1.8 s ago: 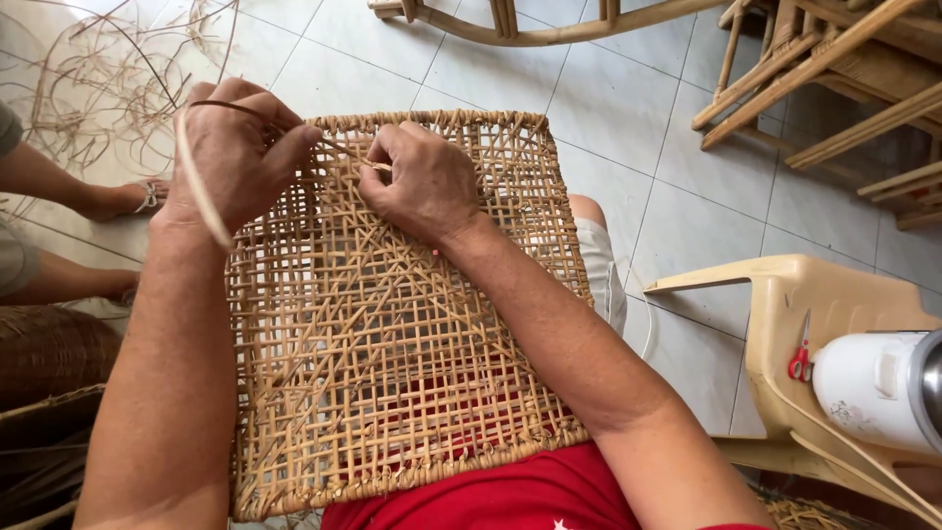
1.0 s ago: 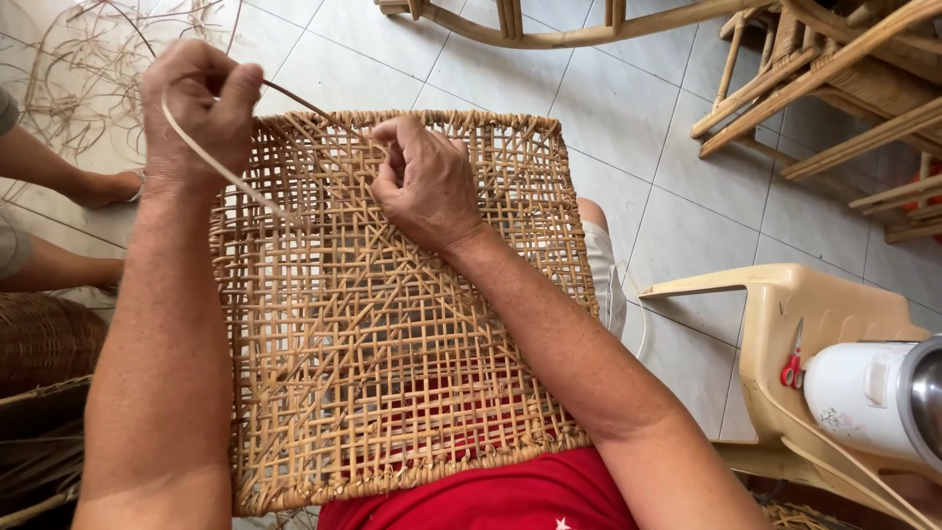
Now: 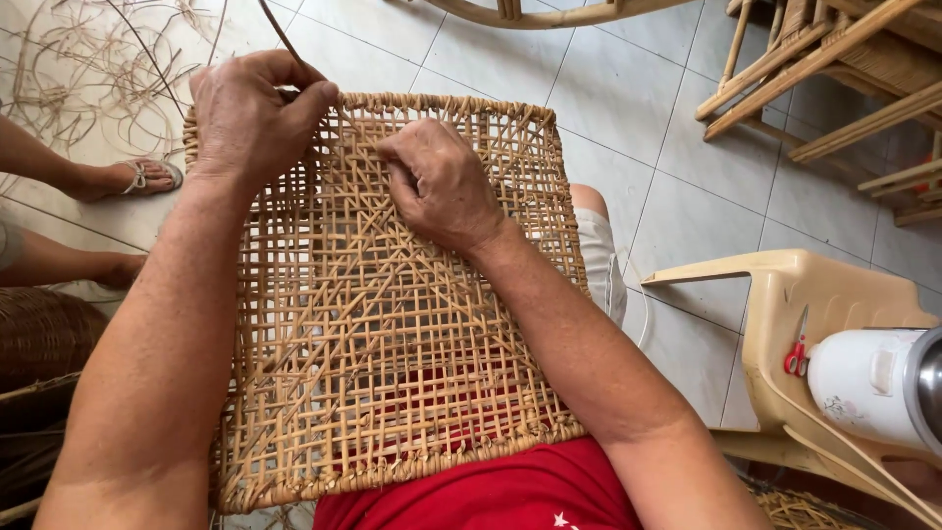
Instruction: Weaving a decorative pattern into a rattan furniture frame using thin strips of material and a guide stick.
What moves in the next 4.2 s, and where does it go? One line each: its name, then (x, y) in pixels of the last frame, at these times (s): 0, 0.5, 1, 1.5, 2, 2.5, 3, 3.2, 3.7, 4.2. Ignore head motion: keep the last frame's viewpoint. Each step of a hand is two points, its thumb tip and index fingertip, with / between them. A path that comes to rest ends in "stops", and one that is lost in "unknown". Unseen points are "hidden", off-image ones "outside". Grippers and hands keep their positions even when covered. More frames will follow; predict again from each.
square woven rattan frame: (390, 294) (391, 296) (390, 302) (365, 314) (366, 306) (369, 307) (382, 313) (380, 314) (377, 300) (380, 301)
thin rattan strip: (280, 32) (262, 25) (252, 21) (239, 17) (332, 26) (416, 29) (433, 46) (428, 54) (480, 110) (493, 125)
left hand: (339, 83)/(327, 90) (322, 73)/(315, 84) unknown
right hand: (390, 163)/(379, 154) (397, 163)/(381, 153) (388, 110)/(365, 101) (238, 66)/(193, 7) (336, 50)/(287, 27) (325, 37)/(296, 31) (346, 61)/(323, 56) (347, 69)/(328, 67) (408, 87)/(389, 91) (432, 93)/(413, 95)

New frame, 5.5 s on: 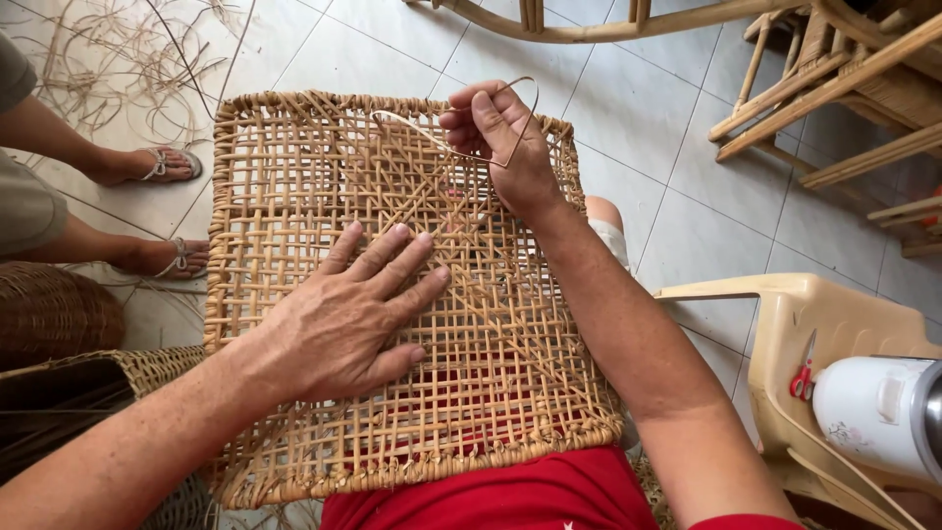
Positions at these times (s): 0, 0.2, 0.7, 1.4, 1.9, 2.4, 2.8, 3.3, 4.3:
thin rattan strip: (518, 141) (523, 140) (520, 141) (520, 138) (513, 144) (520, 145) (512, 146) (503, 148) (489, 226)
left hand: (430, 351)/(450, 268) (412, 281)/(409, 180) (407, 238)/(376, 128) (402, 230)/(351, 106) (368, 182)/(314, 64) (310, 126)/(314, 85) (299, 115)/(314, 80) (305, 120)/(315, 76) (395, 226)/(432, 170)
right hand: (479, 100)/(454, 106) (479, 100)/(454, 106) (482, 101)/(457, 107) (481, 103)/(456, 111) (477, 106)/(455, 113) (480, 106)/(456, 114) (478, 111)/(453, 116) (470, 112)/(447, 119) (470, 141)/(441, 135)

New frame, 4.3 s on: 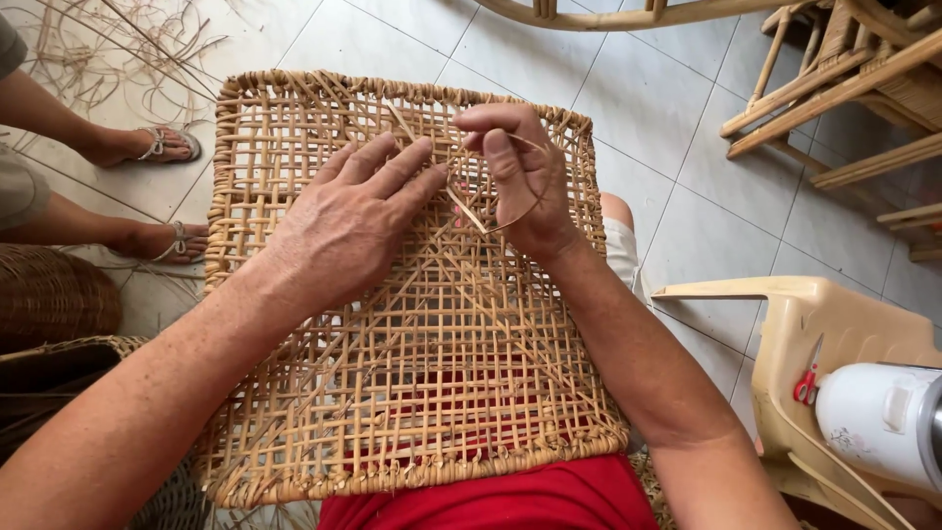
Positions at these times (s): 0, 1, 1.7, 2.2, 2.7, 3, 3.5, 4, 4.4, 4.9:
thin rattan strip: (508, 224) (614, 177) (626, 138) (621, 134) (632, 134) (630, 140) (533, 197) (485, 199) (467, 205) (444, 203)
left hand: (408, 219)/(448, 163) (413, 232)/(443, 194) (418, 248)/(443, 205) (415, 249)/(411, 173) (392, 151)/(387, 108) (397, 135)/(395, 102) (402, 157)/(414, 98) (395, 190)/(410, 129) (385, 190)/(404, 126) (383, 187)/(406, 120)
right hand: (493, 136)/(462, 127) (697, 109)/(642, 93) (706, 90)/(677, 65) (693, 92)/(668, 70) (727, 70)/(688, 43) (733, 72)/(686, 42) (514, 83)/(490, 75) (430, 102)/(412, 100) (422, 87)/(411, 106) (425, 76)/(396, 106)

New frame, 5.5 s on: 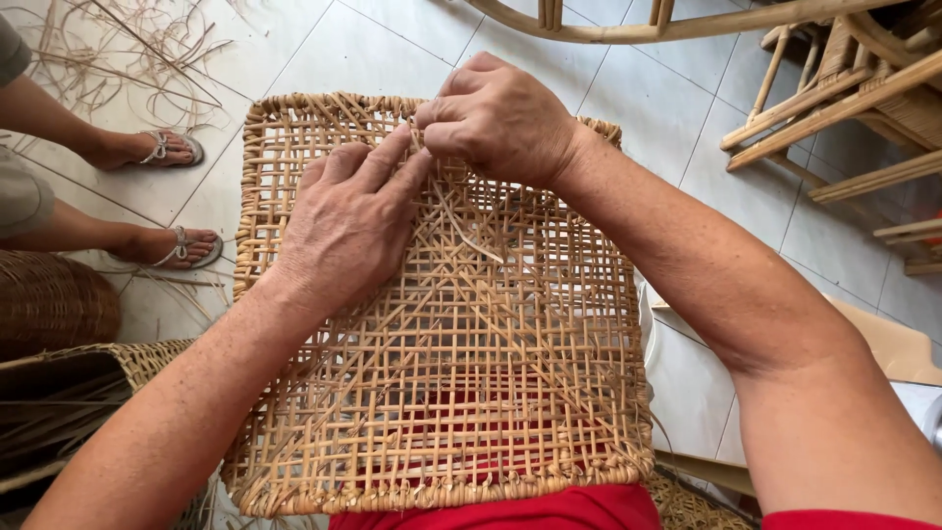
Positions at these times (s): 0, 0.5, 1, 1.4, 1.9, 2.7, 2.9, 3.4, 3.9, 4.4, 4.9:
thin rattan strip: (480, 247) (477, 255) (480, 260) (487, 258) (515, 250) (535, 176) (537, 176) (530, 171) (530, 190) (439, 134) (446, 189)
left hand: (420, 206)/(426, 144) (418, 205)/(424, 153) (388, 142)/(393, 94) (399, 135)/(400, 103) (431, 105)/(410, 133) (403, 56)/(409, 73) (386, 56)/(402, 52) (410, 94)/(415, 84) (427, 202)/(451, 140) (441, 238)/(465, 188) (446, 241)/(465, 189)
right hand: (425, 127)/(440, 145) (423, 136)/(447, 154) (428, 138)/(451, 153) (433, 131)/(451, 149) (491, 101)/(463, 137) (460, 70)/(441, 66) (463, 67)/(446, 64) (482, 62)/(455, 59) (454, 88)/(444, 93) (420, 94)/(414, 107) (395, 111)/(403, 119)

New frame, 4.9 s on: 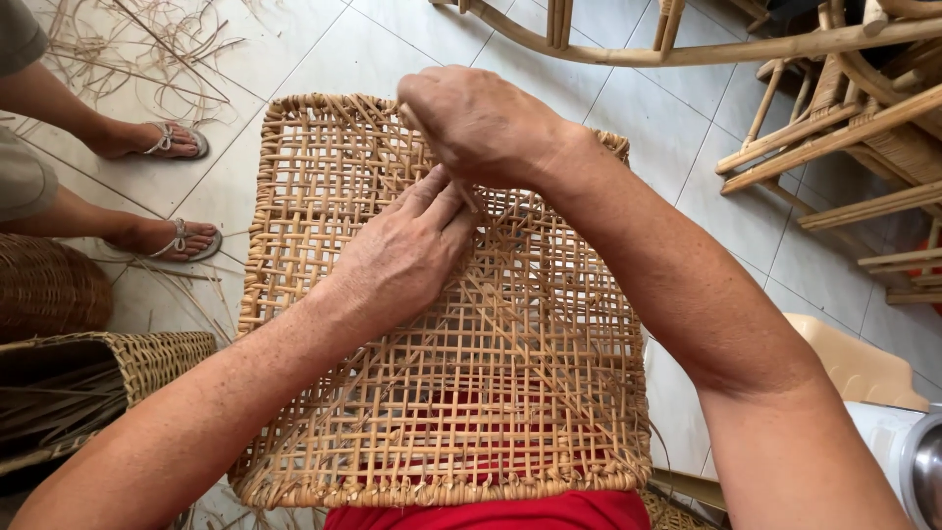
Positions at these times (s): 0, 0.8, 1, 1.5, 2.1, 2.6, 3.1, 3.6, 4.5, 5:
thin rattan strip: (465, 194) (515, 192) (513, 197) (535, 196) (535, 201) (541, 218) (549, 188) (544, 201) (437, 145) (444, 131)
left hand: (462, 245)/(484, 195) (455, 240)/(482, 190) (464, 242)/(485, 194) (419, 156)/(405, 122) (418, 142)/(394, 135) (402, 97)/(415, 85) (419, 73)/(437, 62) (447, 198)/(463, 137) (460, 236)/(496, 176) (474, 236)/(502, 175)
right hand: (420, 116)/(426, 124) (474, 115)/(460, 129) (466, 123)/(452, 134) (473, 124)/(458, 133) (476, 127)/(461, 136) (497, 111)/(478, 117) (499, 80)/(471, 91) (498, 100)/(481, 107) (421, 112)/(429, 107) (435, 109)/(425, 106)

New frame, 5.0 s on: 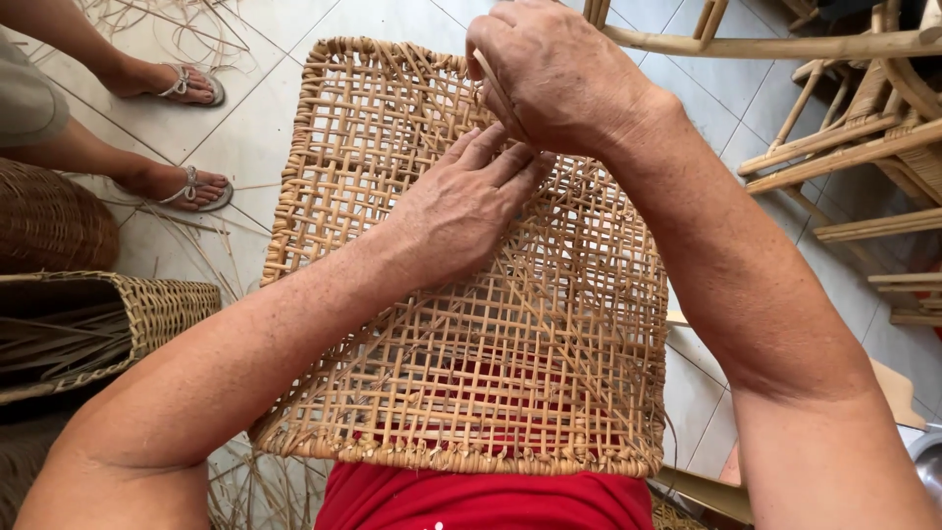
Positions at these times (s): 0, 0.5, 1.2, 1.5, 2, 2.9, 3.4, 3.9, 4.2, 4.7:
square woven rattan frame: (471, 265) (473, 269) (473, 268) (471, 267) (469, 269) (474, 283) (476, 288) (476, 288) (478, 289) (466, 288)
thin rattan strip: (500, 97) (450, 127) (578, 164) (589, 176) (593, 171) (524, 151) (480, 84) (466, 76) (469, 81) (457, 68)
left hand: (518, 210)/(555, 150) (495, 204)/(563, 160) (519, 215)/(557, 146) (472, 122)/(486, 100) (477, 84)/(452, 75) (437, 41)/(438, 53) outside (461, 56)/(460, 64) (465, 56)/(461, 65) (438, 15)/(428, 41)
right hand: (494, 73)/(485, 68) (448, 93)/(462, 96) (530, 85)/(513, 94) (527, 90)/(508, 103) (531, 87)/(508, 98) (496, 86)/(492, 81) (487, 97)/(490, 75) (479, 79)/(486, 57) (462, 92)/(483, 60) (478, 84)/(481, 65)

